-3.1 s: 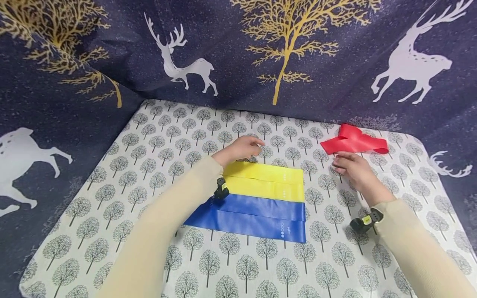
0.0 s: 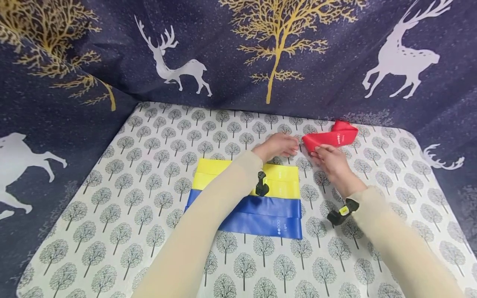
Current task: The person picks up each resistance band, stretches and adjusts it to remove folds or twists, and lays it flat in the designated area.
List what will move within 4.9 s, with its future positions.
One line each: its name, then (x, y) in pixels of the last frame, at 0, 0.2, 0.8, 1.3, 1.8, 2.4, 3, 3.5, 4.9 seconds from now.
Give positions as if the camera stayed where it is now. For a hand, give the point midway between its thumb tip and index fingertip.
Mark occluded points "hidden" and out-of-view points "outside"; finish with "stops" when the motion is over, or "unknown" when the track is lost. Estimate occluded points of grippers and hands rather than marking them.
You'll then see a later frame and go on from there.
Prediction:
red resistance band: (332, 137) (328, 141) (318, 144) (306, 147) (300, 147) (278, 145) (277, 133) (286, 146) (282, 147)
left hand: (298, 143) (297, 143) (284, 146) (271, 145) (265, 145) (252, 151) (235, 137) (235, 143) (237, 142)
right hand: (315, 148) (303, 152) (293, 158) (316, 148) (310, 144) (302, 132) (321, 116) (321, 127) (320, 134)

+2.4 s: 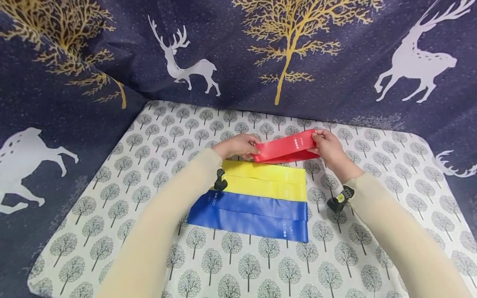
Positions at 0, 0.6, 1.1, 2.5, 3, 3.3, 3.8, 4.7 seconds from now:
red resistance band: (287, 147) (287, 135) (295, 147) (291, 149) (276, 152) (271, 153) (264, 153) (258, 156)
left hand: (260, 152) (243, 137) (243, 143) (245, 142) (231, 142) (225, 144) (218, 143) (211, 152)
right hand: (311, 134) (331, 119) (331, 129) (329, 137) (320, 148) (314, 150) (310, 154) (304, 161)

